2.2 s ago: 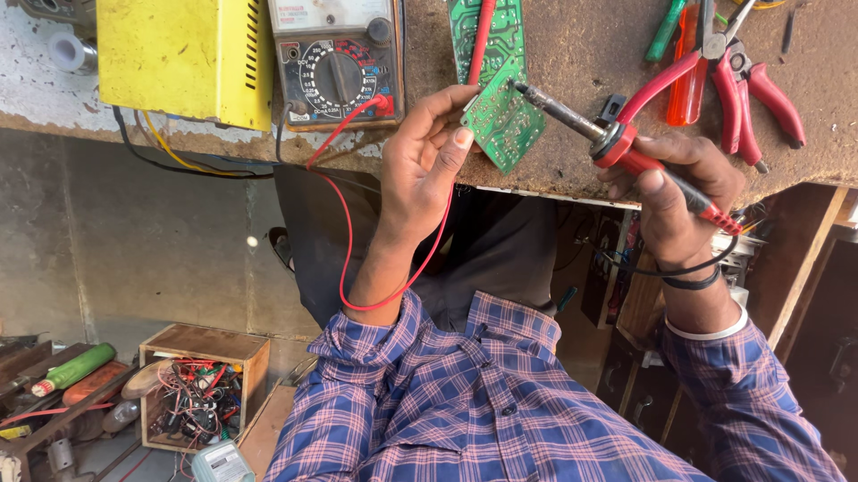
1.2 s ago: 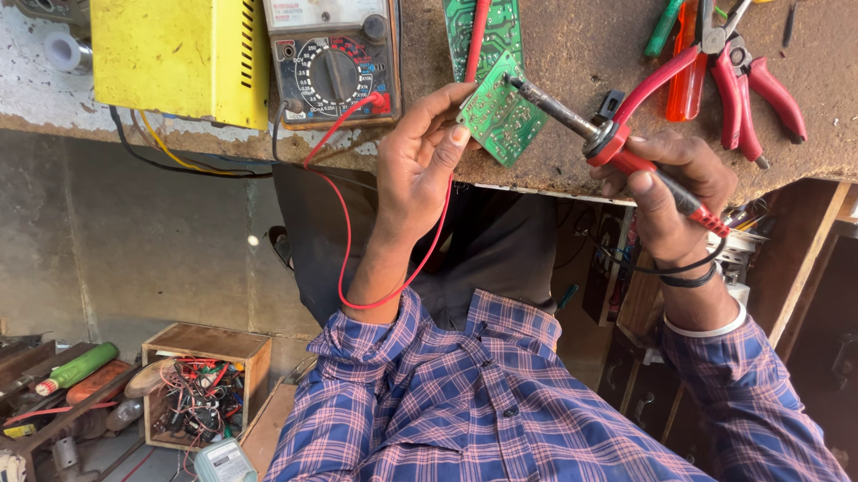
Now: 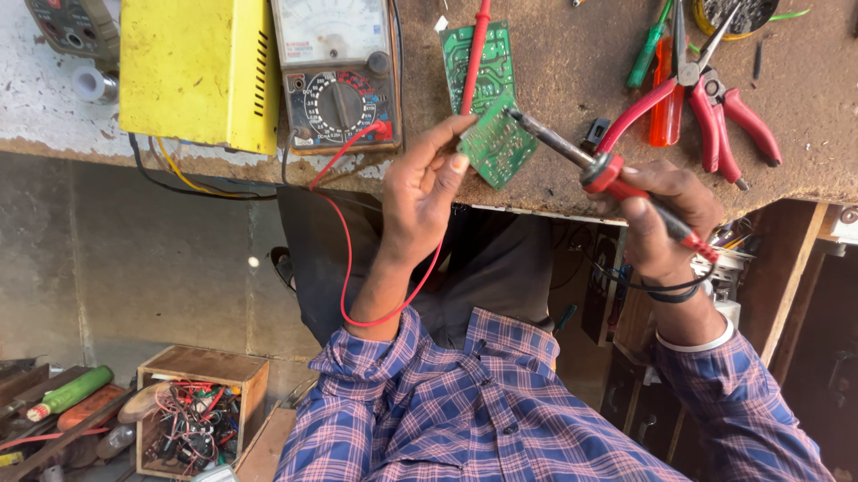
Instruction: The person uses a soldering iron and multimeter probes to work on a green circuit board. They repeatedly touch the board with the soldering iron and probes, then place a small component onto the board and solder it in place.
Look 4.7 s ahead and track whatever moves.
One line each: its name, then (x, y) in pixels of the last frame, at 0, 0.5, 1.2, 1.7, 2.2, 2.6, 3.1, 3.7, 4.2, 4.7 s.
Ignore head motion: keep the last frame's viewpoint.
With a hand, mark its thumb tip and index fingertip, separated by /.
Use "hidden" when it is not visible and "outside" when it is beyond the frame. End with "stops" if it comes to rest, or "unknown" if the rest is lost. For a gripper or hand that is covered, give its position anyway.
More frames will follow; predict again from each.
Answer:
small green circuit board: (497, 142) (525, 181) (482, 166) (498, 167) (507, 167) stops
red-handled soldering iron: (606, 175) (667, 154) (622, 187) (602, 189) (603, 190) (603, 198) (600, 201) (594, 206) (591, 210) (602, 207)
left hand: (468, 162)/(470, 121) (515, 220)/(520, 160) (477, 209)/(479, 134) (486, 210)/(476, 137) (492, 208)/(482, 128) (490, 206)/(483, 130) (489, 206)/(480, 130) (486, 206)/(479, 128) (490, 205)/(477, 135) (503, 207)/(481, 141)
right hand: (644, 202)/(635, 178) (714, 179)/(695, 160) (666, 210)/(649, 190) (643, 214)/(625, 191) (646, 207)/(628, 193) (648, 213)/(624, 202) (651, 216)/(624, 206) (642, 220)/(621, 207) (631, 230)/(616, 209) (649, 220)/(628, 208)

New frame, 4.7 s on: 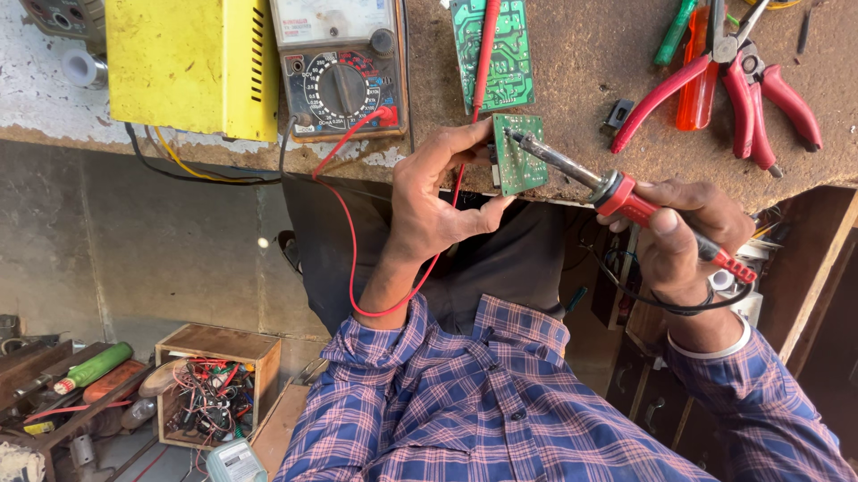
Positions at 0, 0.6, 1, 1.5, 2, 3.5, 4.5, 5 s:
small green circuit board: (519, 154) (524, 161) (520, 166) (508, 177) (506, 173) (512, 163) (510, 164) (511, 153)
red-handled soldering iron: (618, 195) (637, 181) (629, 192) (616, 202) (610, 203) (611, 198) (604, 204) outside
left hand: (511, 195)/(489, 124) (502, 206)/(493, 129) (465, 164)/(487, 128) (478, 169)/(479, 130) (473, 177)/(476, 127) (481, 168)/(478, 136) (474, 170)/(474, 139) (474, 170)/(457, 129)
right hand: (669, 212)/(646, 196) (693, 189)/(665, 180) (683, 205)/(662, 192) (668, 215)/(645, 201) (663, 216)/(639, 201) (660, 210)/(639, 198) (647, 220)/(634, 205) outside

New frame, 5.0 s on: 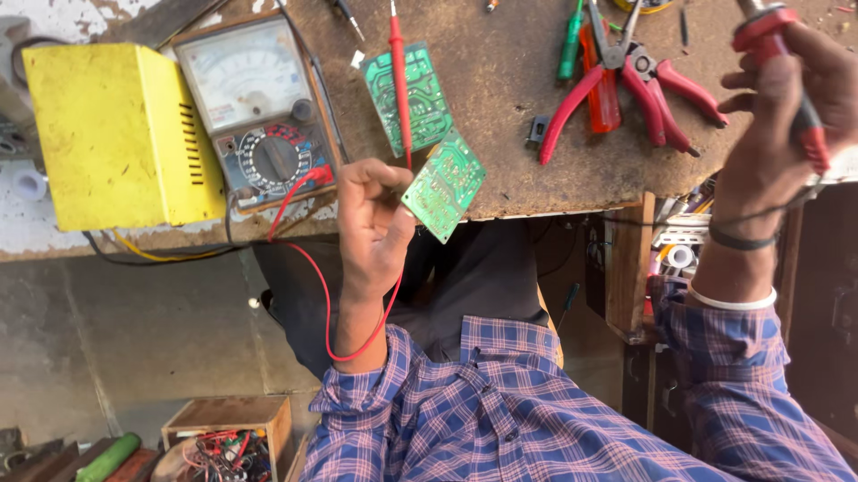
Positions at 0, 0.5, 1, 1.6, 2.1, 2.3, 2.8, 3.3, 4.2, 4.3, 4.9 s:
small green circuit board: (444, 186) (451, 183) (443, 188) (444, 191) (442, 189) (441, 188) (448, 185) (461, 177) (457, 195) stops
red-handled soldering iron: (768, 33) (722, 21) (683, 99) (540, 200) (538, 199) (535, 209) (537, 189) (544, 183) (548, 192) stops
left hand: (413, 208)/(390, 174) (421, 205)/(396, 171) (413, 203)/(393, 170) (418, 206)/(396, 173) (417, 206)/(396, 169) (416, 206)/(396, 168) (420, 201)/(399, 161) (427, 195)/(403, 145) (427, 201)/(412, 160) stops
right hand: (777, 63)/(778, 39) (716, 57)/(731, 27) (713, 118)/(692, 83) (580, 211)/(561, 196) (574, 208)/(558, 193) (569, 220)/(558, 195) (574, 190)/(562, 170) (579, 184)/(569, 161) (586, 200)/(571, 173) (592, 197)/(574, 171) (588, 201)/(578, 176)

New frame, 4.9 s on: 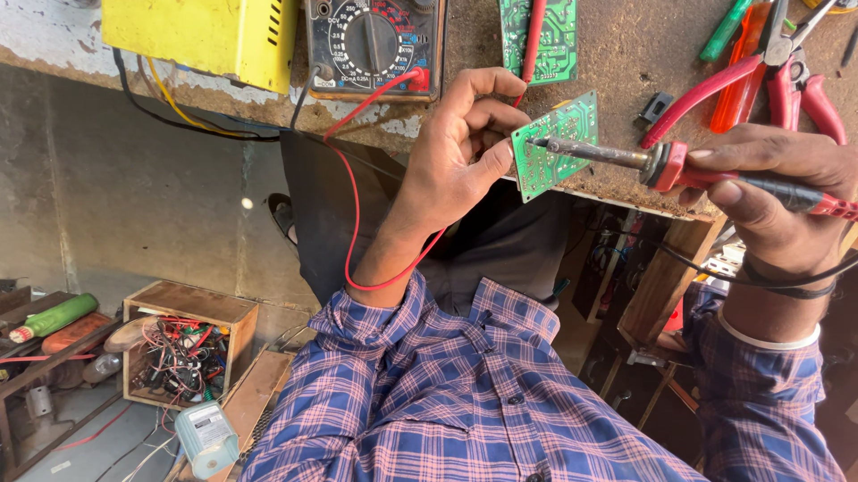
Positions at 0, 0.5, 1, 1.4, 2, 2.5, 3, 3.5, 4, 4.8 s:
red-handled soldering iron: (669, 167) (655, 175) outside outside outside (810, 138) (669, 172) (670, 173) (664, 179) (696, 162)
right hand: (714, 190)/(701, 161) (690, 205)/(690, 171) outside outside outside outside/(843, 134) (695, 194)/(698, 168) (698, 196)/(701, 164) (687, 202)/(694, 171) (728, 178)/(717, 155)

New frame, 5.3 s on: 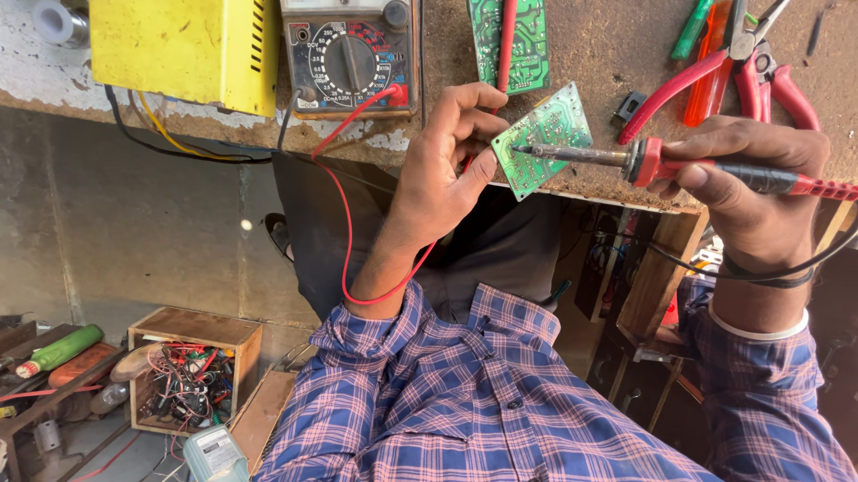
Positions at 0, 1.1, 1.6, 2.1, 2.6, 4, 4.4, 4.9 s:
red-handled soldering iron: (649, 162) (644, 185) (650, 184) (649, 183) (653, 168) (665, 171) (656, 170) (658, 167)
left hand: (500, 151)/(497, 99) (499, 161)/(509, 101) (498, 160)/(509, 101) (499, 158)/(512, 109) (504, 156)/(516, 120) (502, 158)/(517, 129) stops
right hand: (680, 175)/(675, 155) (665, 227)/(673, 184) (666, 231)/(675, 195) (666, 221)/(681, 185) (667, 198)/(682, 155) (680, 197)/(697, 164) (673, 202)/(690, 165) (681, 186)/(688, 159)

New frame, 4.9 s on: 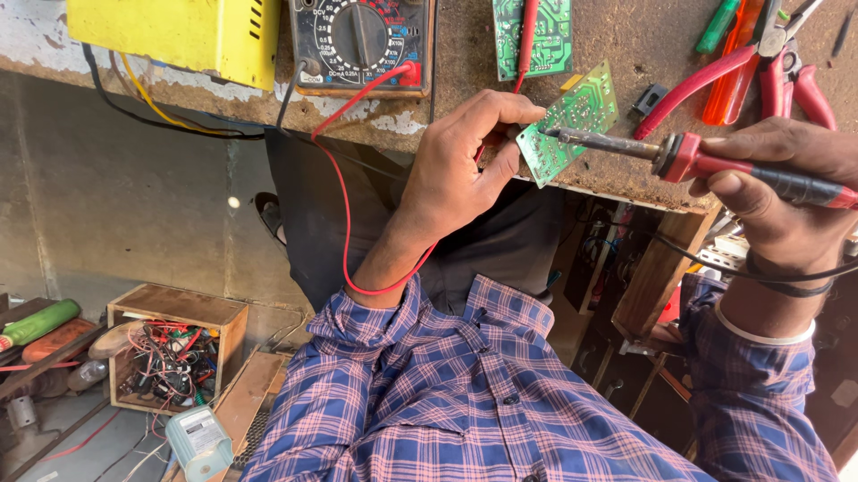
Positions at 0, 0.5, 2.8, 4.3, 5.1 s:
small green circuit board: (568, 123) (570, 123) (597, 110) stops
red-handled soldering iron: (682, 158) (678, 160) hidden outside outside
round yellow flux tin: hidden hidden outside outside (782, 26)
tiny electronic component: hidden hidden (515, 87) (539, 99) (532, 92)
left hand: (517, 144)/(534, 111) (517, 145)/(534, 112) (509, 105)/(505, 90) (534, 113)/(525, 94) (526, 108)/(518, 89)

